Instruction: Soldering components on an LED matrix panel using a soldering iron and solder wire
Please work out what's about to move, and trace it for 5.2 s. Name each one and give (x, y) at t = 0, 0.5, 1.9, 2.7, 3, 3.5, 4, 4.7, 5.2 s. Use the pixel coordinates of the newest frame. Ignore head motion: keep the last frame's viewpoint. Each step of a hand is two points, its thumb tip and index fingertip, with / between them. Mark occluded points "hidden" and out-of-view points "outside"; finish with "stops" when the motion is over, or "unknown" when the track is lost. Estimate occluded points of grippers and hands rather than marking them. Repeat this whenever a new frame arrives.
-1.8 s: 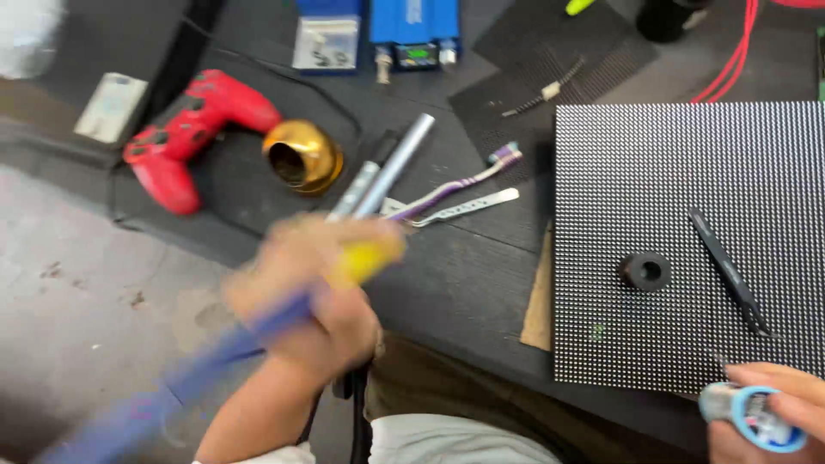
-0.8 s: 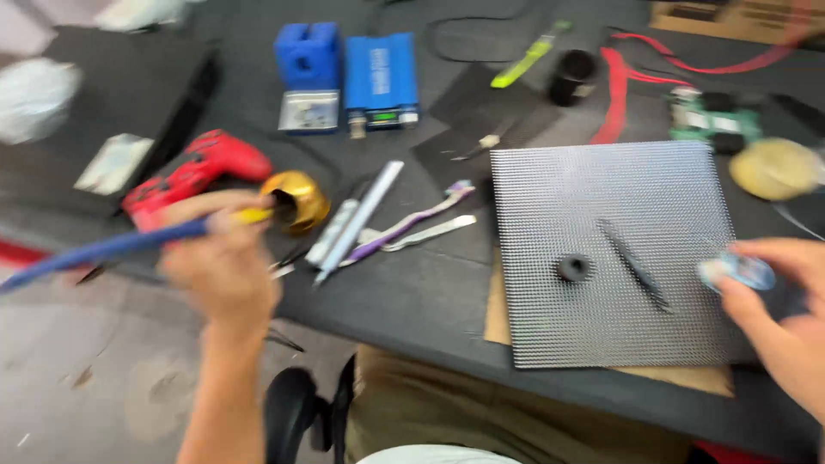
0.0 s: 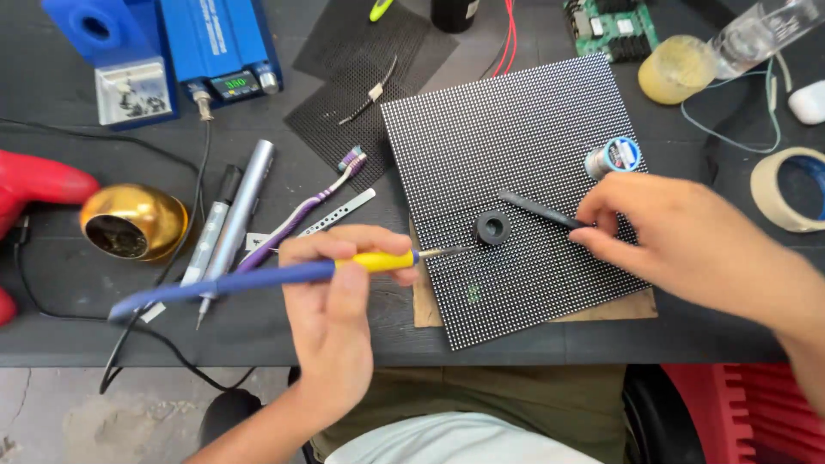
blue and yellow soldering iron: (335, 267) (370, 283) (430, 306) stops
black tweezers: (557, 217) (660, 208) (542, 264) stops
left hand: (350, 268)/(347, 258) (391, 298)/(378, 260) (428, 319)/(437, 310) stops
right hand: (580, 239)/(590, 231) (636, 231)/(617, 185) (490, 272)/(479, 245) stops

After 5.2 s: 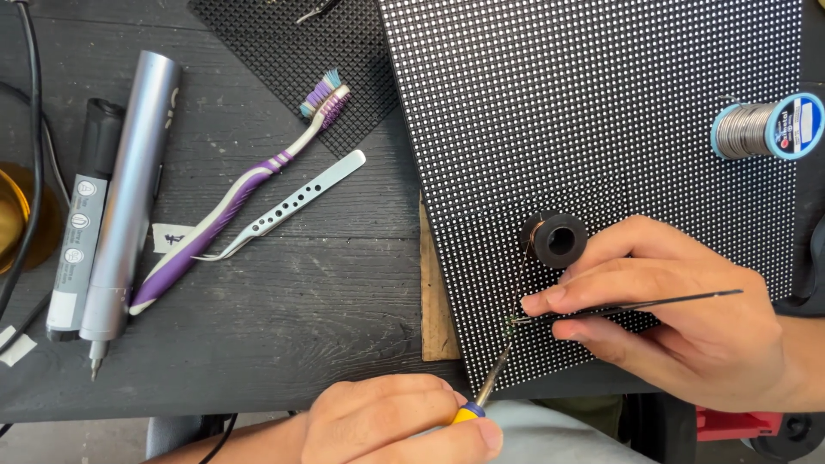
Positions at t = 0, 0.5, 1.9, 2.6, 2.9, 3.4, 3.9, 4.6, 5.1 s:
blue and yellow soldering iron: (469, 412) (473, 408) (479, 415) (487, 404) (488, 402) (484, 408) stops
left hand: (466, 440)/(483, 426) (460, 443)/(485, 416) (483, 432)/(505, 434) (485, 419)/(514, 413) (487, 417)/(516, 411) (484, 417)/(512, 420) (484, 413)/(510, 422) (484, 417)/(508, 423) (480, 422)/(507, 422)

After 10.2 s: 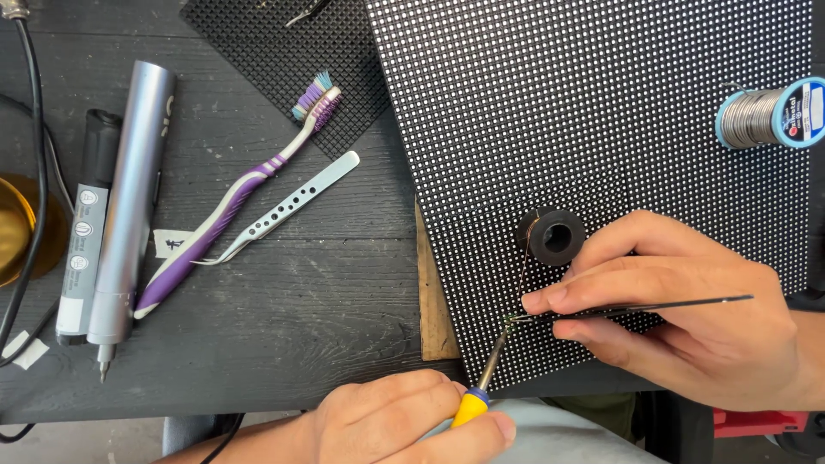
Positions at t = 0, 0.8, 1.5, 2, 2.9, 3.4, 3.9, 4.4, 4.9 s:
left hand: (471, 421)/(498, 421) (484, 414)/(507, 416) (484, 408)/(508, 413) (485, 415)/(510, 411) (476, 420)/(503, 420) (479, 416)/(502, 418) (482, 415)/(507, 411) (476, 426)/(505, 417) (480, 416)/(505, 412)

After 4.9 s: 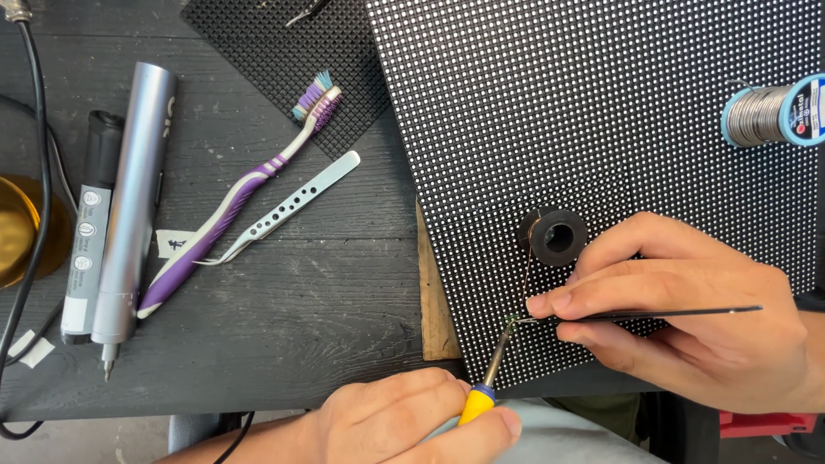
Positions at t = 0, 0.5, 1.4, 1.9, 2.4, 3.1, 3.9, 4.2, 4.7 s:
left hand: (479, 417)/(505, 414) (481, 416)/(507, 412) (475, 420)/(501, 416) (484, 414)/(506, 416) (482, 416)/(493, 428) (484, 417)/(500, 413) stops

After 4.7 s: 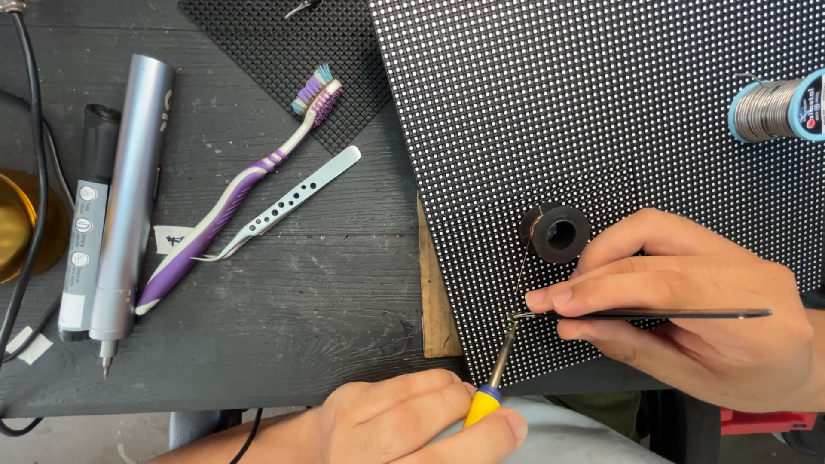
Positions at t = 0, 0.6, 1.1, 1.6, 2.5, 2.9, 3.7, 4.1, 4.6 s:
blue and yellow soldering iron: (482, 405) (483, 400) (482, 398) (483, 399) (476, 407) (476, 410) (474, 410) (474, 413) (468, 422)
left hand: (482, 420)/(503, 418) (484, 418)/(510, 414) (487, 413)/(510, 414) (487, 418)/(511, 411) (482, 423)/(504, 423) (482, 426)/(503, 424) (474, 425)/(501, 426) (466, 437)/(496, 427) outside/(488, 436)
right hand: (567, 329)/(550, 296) (564, 327)/(553, 296) (565, 329)/(548, 296) (567, 333)/(548, 297) (570, 331)/(553, 297) (572, 330)/(555, 297) (570, 327)/(560, 285) (569, 330)/(560, 290) (577, 340)/(572, 299)

